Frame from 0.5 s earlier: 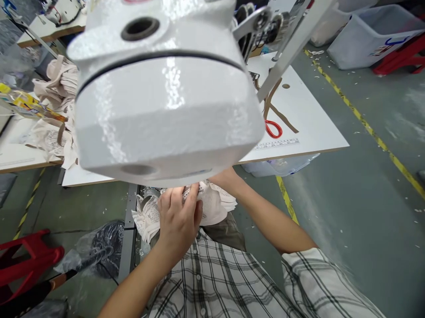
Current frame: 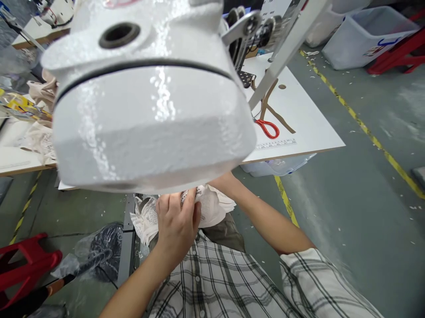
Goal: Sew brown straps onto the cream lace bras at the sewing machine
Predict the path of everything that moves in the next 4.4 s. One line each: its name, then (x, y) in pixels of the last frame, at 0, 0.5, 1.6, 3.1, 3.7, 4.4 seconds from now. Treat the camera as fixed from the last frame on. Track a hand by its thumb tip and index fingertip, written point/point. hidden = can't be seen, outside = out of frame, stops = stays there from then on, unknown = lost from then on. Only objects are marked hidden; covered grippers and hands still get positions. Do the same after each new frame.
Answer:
cream lace bra: (209, 205) (209, 206) (191, 207) (223, 258) (210, 258) (203, 302)
brown strap: hidden hidden hidden (194, 268) (172, 275) (159, 239)
left hand: (196, 203)/(195, 184) (197, 205)/(195, 187) (178, 196)/(173, 191) (175, 312)/outside (148, 314)/outside (141, 218)/(154, 221)

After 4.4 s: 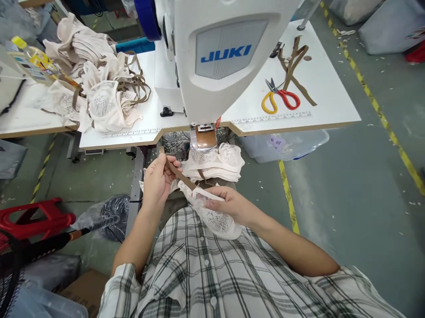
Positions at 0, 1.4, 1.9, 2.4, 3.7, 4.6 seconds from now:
cream lace bra: (216, 212) (213, 184) (211, 201) (226, 168) (246, 190) (244, 158)
brown strap: (178, 173) (175, 191) (192, 172) (333, 133) hidden hidden
brown strap: (294, 66) (294, 66) (294, 66) (294, 66) (294, 66) (309, 25)
left hand: (165, 152)/(174, 160) (163, 207)/(168, 227) (207, 221)/(198, 179) (184, 166)/(190, 156) (230, 165)/(227, 169) (220, 158)/(211, 153)
right hand: (204, 204)/(194, 199) (217, 185)/(213, 185) (218, 177)/(205, 178) (284, 141)/(284, 128) (254, 193)/(257, 198) outside/(326, 6)

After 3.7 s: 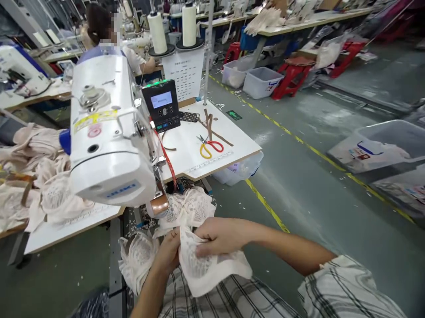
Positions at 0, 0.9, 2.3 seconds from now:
cream lace bra: (203, 252) (198, 214) (201, 264)
brown strap: (210, 126) (205, 115) (198, 189)
left hand: (187, 227)/(189, 229) (177, 224)/(172, 217) (188, 231)/(194, 243)
right hand: (201, 261)/(209, 260) (207, 107)/(205, 113) (193, 196)/(197, 198)

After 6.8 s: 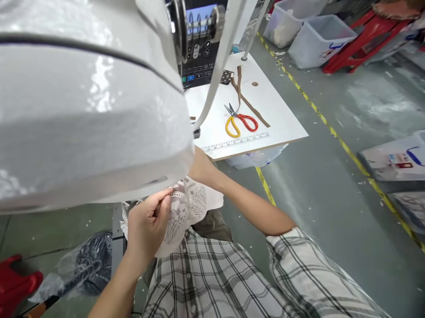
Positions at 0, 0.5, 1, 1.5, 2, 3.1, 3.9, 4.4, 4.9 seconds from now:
cream lace bra: (184, 210) (185, 207) (179, 207) (192, 224) (197, 218) (195, 214) stops
brown strap: hidden hidden hidden (188, 176) (185, 211) (203, 236) stops
left hand: (167, 199)/(172, 191) (161, 199)/(166, 191) (158, 199)/(163, 192) (180, 225)/(186, 219) (186, 227)/(182, 233) unknown
right hand: (173, 161)/(175, 162) (170, 161)/(170, 161) (168, 161)/(165, 159) (187, 174)/(191, 175) (195, 210)/(196, 212) unknown

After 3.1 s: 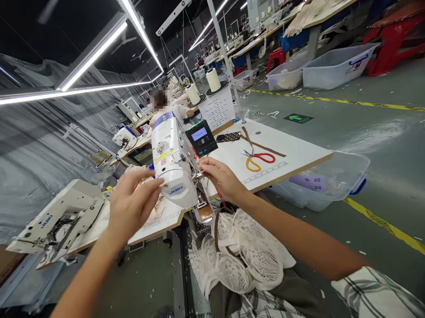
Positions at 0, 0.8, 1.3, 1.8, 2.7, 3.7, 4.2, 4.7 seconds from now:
thread snips on a red ribbon: hidden hidden hidden hidden hidden (229, 227) (217, 218) (227, 219)
left hand: (157, 191)/(163, 183) (200, 197)/(205, 203) (171, 188)/(175, 205) (239, 264)/(256, 255) (205, 220)/(206, 217) (208, 220)/(209, 217) (207, 221)/(208, 220) (197, 206)/(196, 215)
right hand: (201, 167)/(199, 170) (201, 189)/(193, 182) (209, 178)/(220, 180) (200, 185)/(203, 195) (245, 192)/(243, 192) (229, 219)/(230, 234) (217, 212)/(219, 224) (220, 221)/(225, 228)

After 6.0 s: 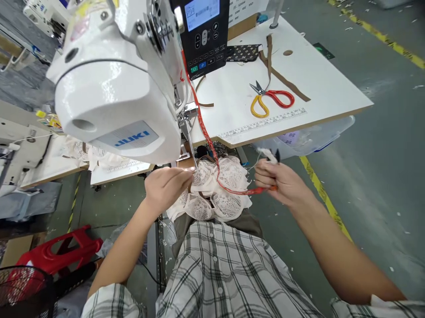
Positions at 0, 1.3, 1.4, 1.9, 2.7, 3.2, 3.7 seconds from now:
left hand: (192, 178)/(193, 176) (179, 164)/(180, 175) (178, 163)/(180, 175) (178, 163)/(178, 178) (181, 162)/(179, 165) (180, 195)/(180, 187) unknown
right hand: (258, 167)/(267, 177) (231, 161)/(230, 161) (242, 165)/(245, 158) (241, 171)/(243, 163) (188, 157)/(183, 161) (200, 145)/(199, 148) (208, 73)/(220, 57)

